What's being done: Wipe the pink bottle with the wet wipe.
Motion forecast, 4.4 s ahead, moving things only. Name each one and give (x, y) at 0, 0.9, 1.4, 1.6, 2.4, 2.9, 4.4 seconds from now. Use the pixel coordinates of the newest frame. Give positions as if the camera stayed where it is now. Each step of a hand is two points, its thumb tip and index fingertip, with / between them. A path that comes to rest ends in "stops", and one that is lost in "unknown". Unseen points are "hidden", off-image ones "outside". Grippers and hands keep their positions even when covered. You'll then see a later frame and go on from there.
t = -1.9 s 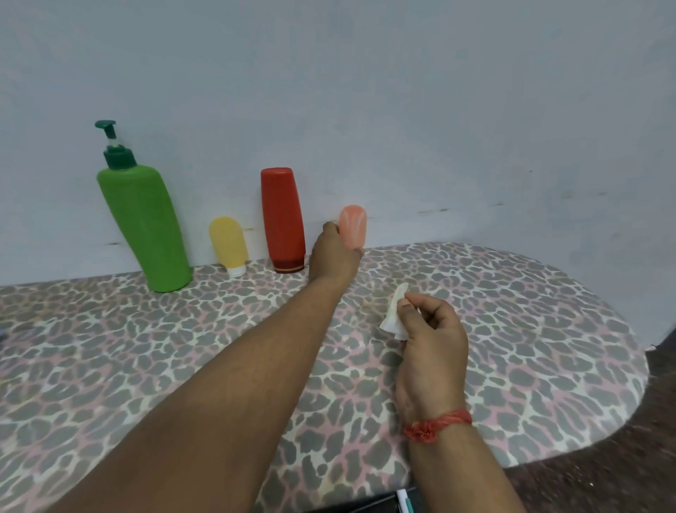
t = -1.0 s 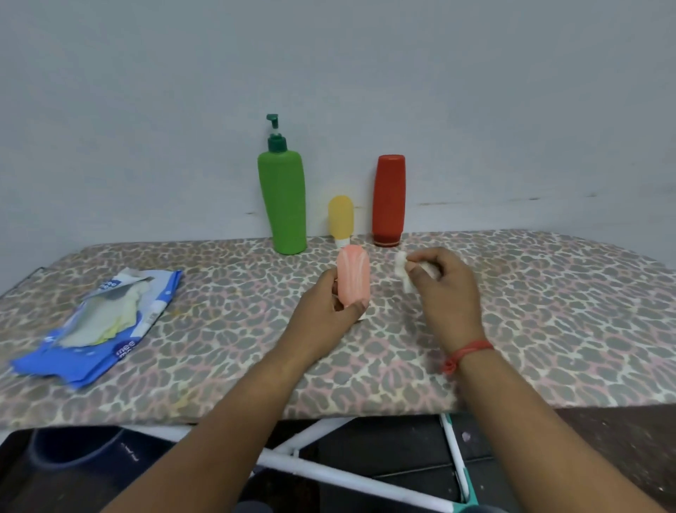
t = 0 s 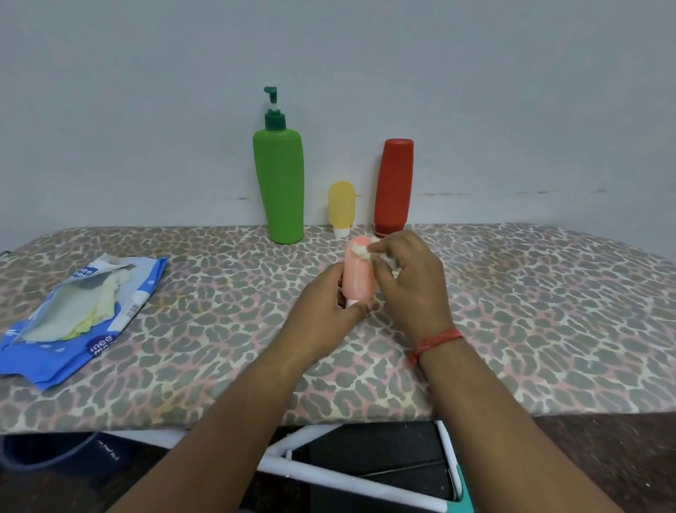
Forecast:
white wet wipe: (362, 252) (370, 252) (363, 258) (359, 264) (363, 249) (351, 282) (369, 251)
right hand: (379, 258)/(371, 251) (387, 246)/(381, 239) (382, 254)/(372, 249) (374, 264)/(367, 259) (373, 254)/(365, 251) (362, 280)/(356, 278) (379, 256)/(373, 250)

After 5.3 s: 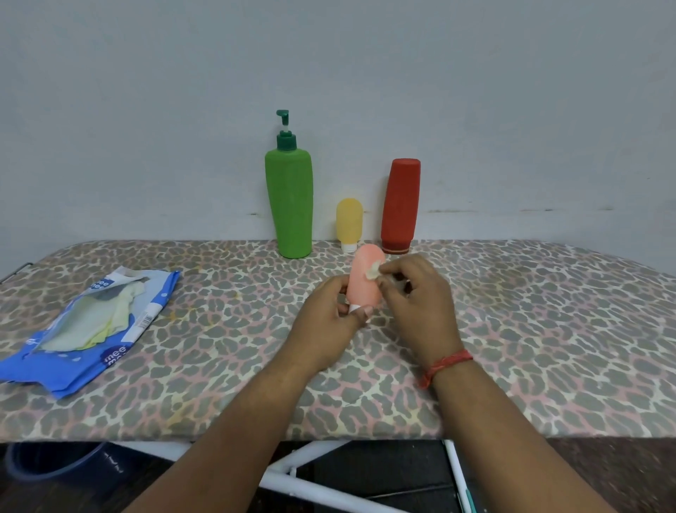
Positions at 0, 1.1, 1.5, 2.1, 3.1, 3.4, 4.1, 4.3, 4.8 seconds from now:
small pink bottle: (364, 278) (369, 291) (370, 295) (373, 295) (356, 266) (379, 289) (353, 266) (361, 273) (348, 270)
white wet wipe: (373, 272) (362, 283) (365, 283) (378, 264) (364, 288) (392, 257) (361, 284) (373, 267) (357, 285)
left hand: (369, 303)/(360, 276) (372, 310)/(369, 292) (371, 311)/(363, 281) (373, 311)/(366, 282) (353, 292)/(351, 273) (374, 311)/(369, 280) (353, 293)/(349, 271) (359, 298)/(354, 276) (354, 293)/(348, 255)
right hand: (381, 279)/(377, 273) (375, 285)/(368, 278) (380, 283)/(373, 276) (394, 270)/(382, 260) (372, 290)/(372, 288) (406, 263)/(400, 252) (374, 286)/(370, 283) (382, 276)/(380, 271) (363, 291)/(361, 283)

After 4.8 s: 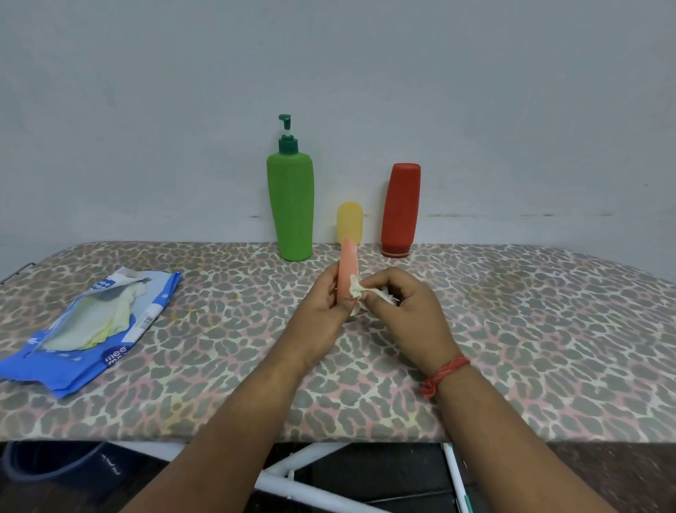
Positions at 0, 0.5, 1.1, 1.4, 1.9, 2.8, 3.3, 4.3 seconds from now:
small pink bottle: (348, 273) (369, 288) (352, 272) (349, 270) (344, 272) (366, 298) (362, 296) (355, 289)
white wet wipe: (357, 288) (384, 258) (355, 284) (358, 284) (347, 292) (369, 262) (362, 273) (355, 291)
left hand: (354, 296)/(348, 258) (371, 307)/(358, 268) (360, 294)/(360, 263) (359, 291)/(345, 261) (341, 283)/(352, 274) (356, 300)/(364, 271) (357, 295)/(367, 270) (350, 292)/(360, 268)
right hand: (363, 293)/(360, 286) (391, 269)/(388, 259) (368, 289)/(364, 285) (367, 292)/(367, 289) (358, 301)/(353, 295) (386, 268)/(377, 259) (377, 270)/(373, 267) (364, 298)/(359, 294)

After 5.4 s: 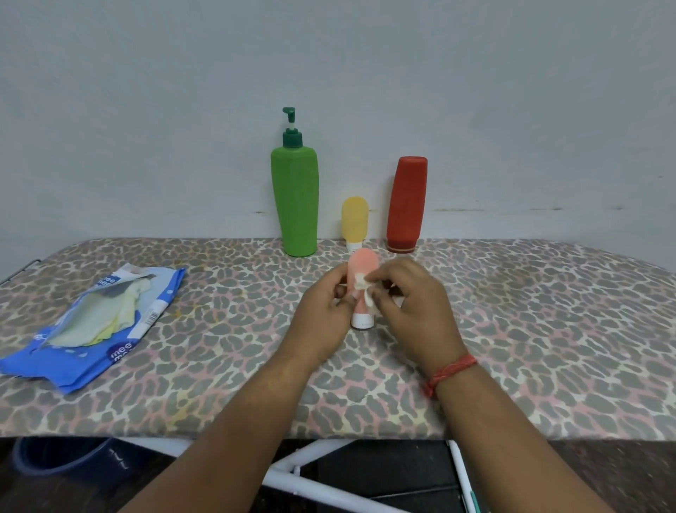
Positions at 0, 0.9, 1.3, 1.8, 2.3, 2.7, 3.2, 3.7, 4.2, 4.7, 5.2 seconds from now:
small pink bottle: (362, 286) (367, 301) (368, 296) (383, 287) (362, 279) (359, 277) (369, 267) (372, 278) (374, 277) (364, 285) (353, 279)
white wet wipe: (362, 282) (359, 270) (370, 250) (399, 260) (371, 276) (362, 294) (354, 288) (375, 284) (390, 272) (381, 276) (368, 283)
left hand: (355, 290)/(366, 262) (363, 292)/(374, 288) (364, 294)/(374, 284) (366, 292)/(372, 262) (353, 283)/(354, 260) (349, 286)/(351, 260) (364, 308)/(364, 258) (374, 308)/(359, 257) (370, 314)/(362, 264) (378, 299)/(361, 257) (359, 281)/(352, 249)
right hand: (375, 288)/(367, 279) (373, 273)/(365, 260) (370, 272)/(360, 259) (411, 258)/(398, 243) (378, 280)/(379, 279) (369, 297)/(370, 298) (367, 292)/(359, 292) (389, 281)/(376, 276) (396, 270)/(395, 268) (385, 271)/(384, 265) (369, 285)/(368, 281)

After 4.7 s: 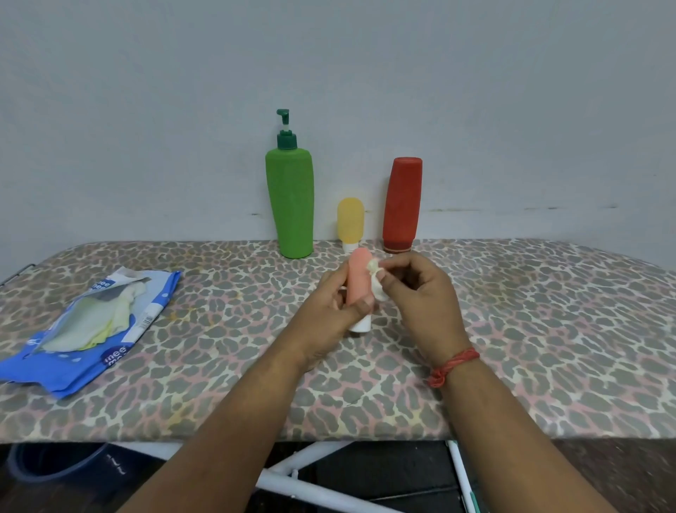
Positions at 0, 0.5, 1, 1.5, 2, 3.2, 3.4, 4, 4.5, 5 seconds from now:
small pink bottle: (359, 286) (349, 280) (363, 297) (364, 297) (329, 282) (328, 278) (341, 278) (356, 268) (366, 283) (356, 278)
white wet wipe: (376, 277) (363, 283) (376, 267) (372, 258) (358, 278) (356, 276) (374, 264) (387, 260) (401, 258) (392, 264)
left hand: (373, 299)/(356, 258) (354, 282)/(347, 250) (357, 279)/(369, 265) (353, 276)/(365, 263) (325, 275)/(321, 257) (339, 278)/(326, 268) (348, 279)/(338, 270) (349, 271)/(357, 273) (357, 277)/(364, 281) (344, 271)/(352, 276)
right hand: (379, 272)/(379, 266) (364, 286)/(363, 282) (393, 266)/(379, 256) (384, 273)/(374, 266) (370, 289)/(363, 287) (367, 282)/(366, 280) (384, 271)/(380, 265) (395, 268)/(389, 265) (410, 256)/(403, 243) (389, 272)/(386, 257)

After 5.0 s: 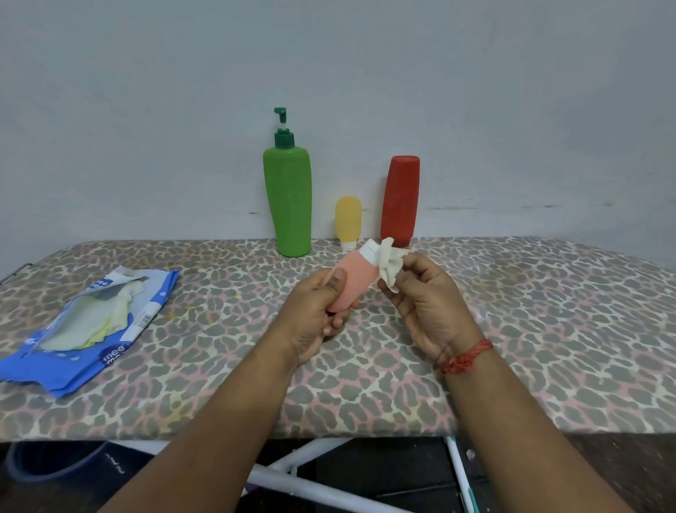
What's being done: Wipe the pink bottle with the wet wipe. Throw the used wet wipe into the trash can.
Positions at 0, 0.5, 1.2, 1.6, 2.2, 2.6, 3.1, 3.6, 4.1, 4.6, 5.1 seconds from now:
small pink bottle: (354, 276) (356, 270) (456, 215) stops
white wet wipe: (390, 262) (399, 267) (376, 298) (381, 293) (388, 287) (390, 286) (370, 291) (283, 325) (307, 267) (284, 219) (140, 223)
left hand: (342, 269)/(350, 274) (344, 271)/(350, 268) (453, 210)/(446, 204) (448, 215)/(440, 209) (445, 201)/(439, 188) (332, 250)/(329, 246) (214, 335)/(196, 297) (204, 353)/(177, 295) (292, 268)/(270, 250) (263, 224)/(266, 238) (105, 230)/(98, 235)
right hand: (387, 270)/(384, 255) (413, 270)/(408, 268) (392, 287)/(384, 286) (393, 293)/(394, 291) (410, 290)/(404, 288) (410, 291)/(404, 288) (385, 297)/(382, 293) (303, 324)/(296, 323) (327, 268)/(323, 264) (308, 211)/(301, 209) (170, 209)/(169, 205)

